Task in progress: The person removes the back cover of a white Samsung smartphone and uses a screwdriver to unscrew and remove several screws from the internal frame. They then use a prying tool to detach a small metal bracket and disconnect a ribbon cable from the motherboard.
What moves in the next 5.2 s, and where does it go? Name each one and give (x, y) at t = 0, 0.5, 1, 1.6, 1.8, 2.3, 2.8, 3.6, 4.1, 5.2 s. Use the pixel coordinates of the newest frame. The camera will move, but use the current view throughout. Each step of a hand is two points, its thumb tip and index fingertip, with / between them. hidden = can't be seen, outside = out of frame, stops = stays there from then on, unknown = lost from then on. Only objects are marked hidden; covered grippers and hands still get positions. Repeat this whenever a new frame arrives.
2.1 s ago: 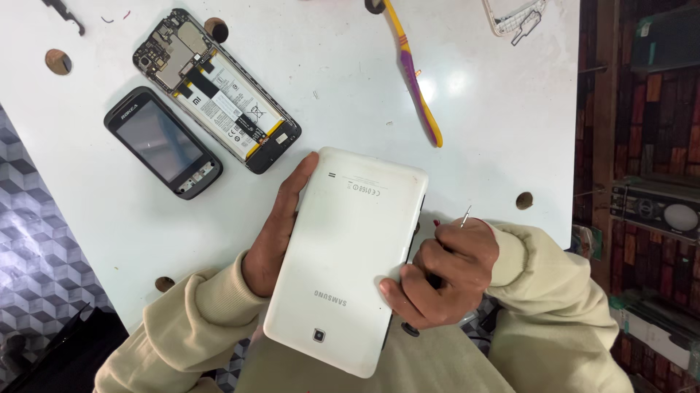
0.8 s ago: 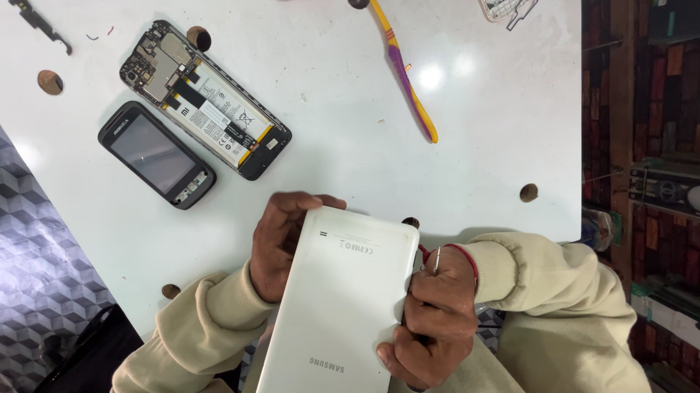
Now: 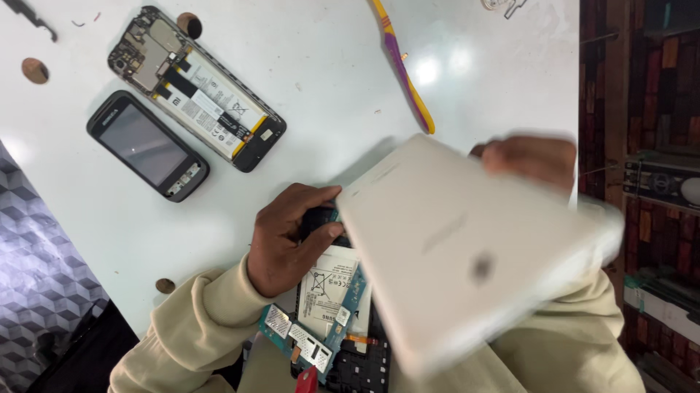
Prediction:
white Samsung back cover: (472, 247) (397, 66) (376, 56) stops
black Samsung device body with battery: (341, 306) (345, 304) (335, 306) (320, 279) (318, 270) (307, 245) (295, 237) (299, 239) stops
teal motherboard: (346, 309) (355, 298) (350, 303) (343, 288) (352, 270) (342, 239) (330, 234) stops
black and green screwdriver: (462, 183) (489, 92) (459, 182) (378, 261) (378, 251) (373, 206) (363, 205) (359, 209) (350, 207) (380, 210)
left hand: (336, 231)/(334, 192) (341, 230)/(338, 199) (337, 232)/(330, 200) (309, 216)/(312, 188) (307, 213)/(311, 190) (284, 196)/(275, 173) (275, 192)/(267, 167) (299, 206)/(284, 171) (305, 201)/(288, 163) (310, 205)/(299, 198)
right hand: (467, 200)/(490, 162) (466, 70)/(441, 65) (412, 145)/(397, 142) (379, 245)/(350, 254) (376, 232)/(347, 238) (358, 202)/(336, 164) (345, 210)/(331, 165) (342, 213)/(331, 172) (331, 222)/(327, 176) (352, 186)/(353, 177)

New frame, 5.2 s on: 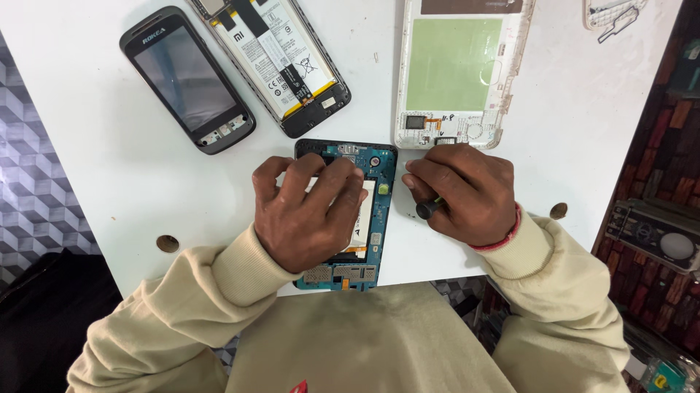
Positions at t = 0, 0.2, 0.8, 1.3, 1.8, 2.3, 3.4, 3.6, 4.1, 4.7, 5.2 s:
black and green screwdriver: (433, 205) (432, 205) (428, 205) (427, 206) (427, 203) (424, 201) stops
left hand: (358, 186)/(350, 177) (361, 190)/(353, 179) (360, 185)/(353, 172) (363, 187)/(357, 171) (375, 198)/(360, 175) (369, 190)/(367, 169) (369, 195)/(369, 162) (370, 193)/(367, 167) (372, 194)/(369, 175) (356, 188)/(364, 180) (359, 189)/(365, 179)

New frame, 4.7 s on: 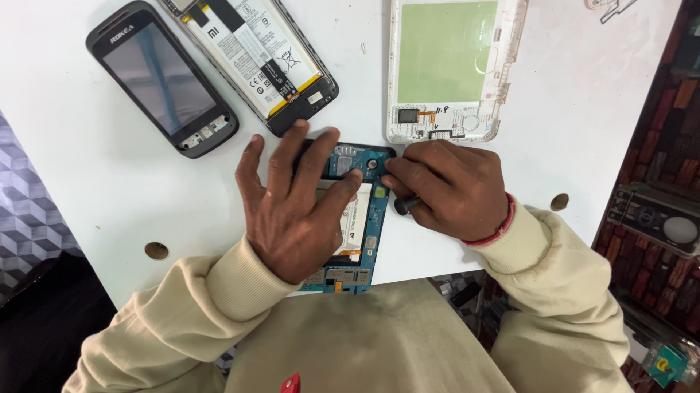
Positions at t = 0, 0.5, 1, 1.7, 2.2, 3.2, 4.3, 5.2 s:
black Samsung device body with battery: (338, 217) (335, 220) (335, 220) (332, 221) (332, 220) (333, 219) (338, 233) (346, 257)
teal motherboard: (374, 224) (372, 227) (372, 227) (369, 228) (369, 228) (369, 228) (376, 233) (385, 260)
black and green screwdriver: (410, 202) (409, 203) (411, 204) (411, 208) (466, 216) (450, 204) (452, 206) (440, 255)
left hand: (344, 189)/(351, 182) (346, 190)/(353, 180) (343, 189)/(349, 176) (345, 186)/(343, 176) (354, 216)/(357, 211) (357, 215)/(362, 210) (363, 227)/(369, 206) (363, 206)/(360, 195)
right hand: (386, 180)/(393, 166) (385, 183)/(392, 168) (384, 184)/(393, 168) (396, 183)/(396, 172) (493, 238)/(435, 176) (458, 236)/(419, 179) (445, 242)/(423, 182) (386, 247)/(389, 236)

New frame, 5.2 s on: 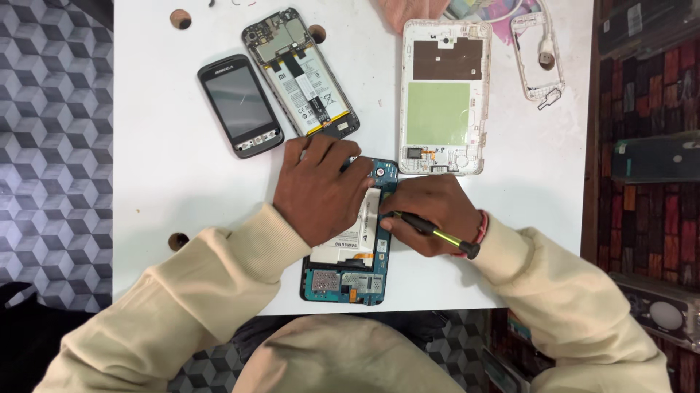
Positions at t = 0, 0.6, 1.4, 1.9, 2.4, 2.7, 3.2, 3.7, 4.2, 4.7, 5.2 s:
black Samsung device body with battery: (349, 230) (346, 236) (349, 231) (347, 231) (354, 221) stops
teal motherboard: (383, 235) (382, 237) (382, 232) (381, 232) (387, 224) stops
black and green screwdriver: (432, 230) (447, 222) (435, 183) (433, 182) (425, 194) (425, 195) (422, 194) (419, 195) stops
left hand: (367, 181)/(366, 168) (341, 184)/(357, 172) (354, 197)/(362, 186) (367, 214)/(360, 187) (369, 207)/(366, 174) (370, 211)/(368, 179) (364, 256)/(358, 249) (366, 254)/(364, 243) (369, 251)/(368, 243) stops
right hand: (384, 224)/(387, 214) (403, 205)/(408, 197) (403, 178)/(397, 161) (403, 170)/(395, 160) (393, 182)/(395, 168) (393, 182)/(394, 169) (390, 182)/(392, 168) (387, 183)/(389, 169) (386, 185)/(388, 170) stops

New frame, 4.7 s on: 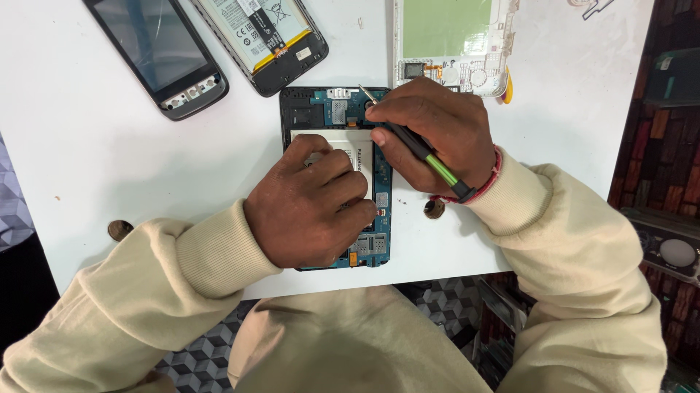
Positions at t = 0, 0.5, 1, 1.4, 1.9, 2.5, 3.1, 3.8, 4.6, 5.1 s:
black and green screwdriver: (418, 146) (418, 148) (439, 159) (436, 165) (424, 183) (423, 185) (420, 185) stops
left hand: (357, 214)/(353, 210) (361, 212)/(358, 209) (359, 212)/(364, 206) (363, 212)/(368, 202) (361, 215)/(366, 204) (362, 217)/(369, 204) stops
right hand: (373, 132)/(375, 111) (374, 133)/(374, 115) (399, 138)/(393, 124) (395, 157)/(396, 140) (395, 186)/(402, 167) (391, 184)/(400, 166) (390, 182)/(398, 167) (393, 184)/(399, 168) (391, 185)/(398, 169) (388, 183)/(397, 172)

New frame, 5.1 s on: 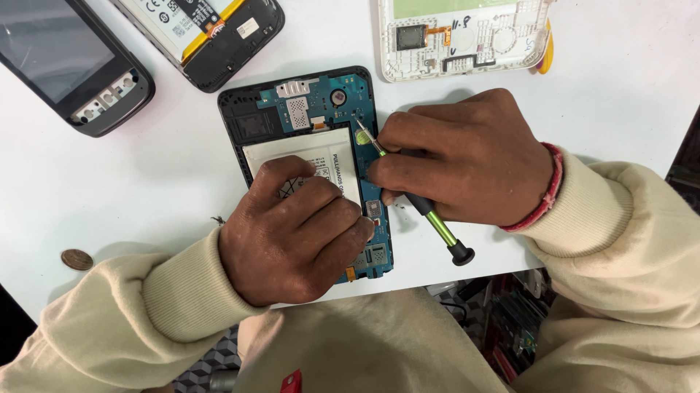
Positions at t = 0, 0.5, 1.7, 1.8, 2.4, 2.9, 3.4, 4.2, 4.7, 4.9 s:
left hand: (353, 236)/(357, 225) (355, 235)/(356, 219) (351, 230)/(357, 221) (348, 227)/(350, 224) (354, 233)/(361, 224) (366, 246)/(377, 233) (384, 237)/(405, 226) (380, 230)/(401, 223) (379, 236)/(396, 228) (382, 243)/(397, 234)
right hand: (377, 188)/(386, 177) (378, 197)/(389, 179) (376, 195)/(386, 178) (378, 195)/(386, 175) (379, 193)/(384, 173) (383, 181)/(386, 167) (390, 164)/(392, 171) (395, 169)/(392, 173) stops

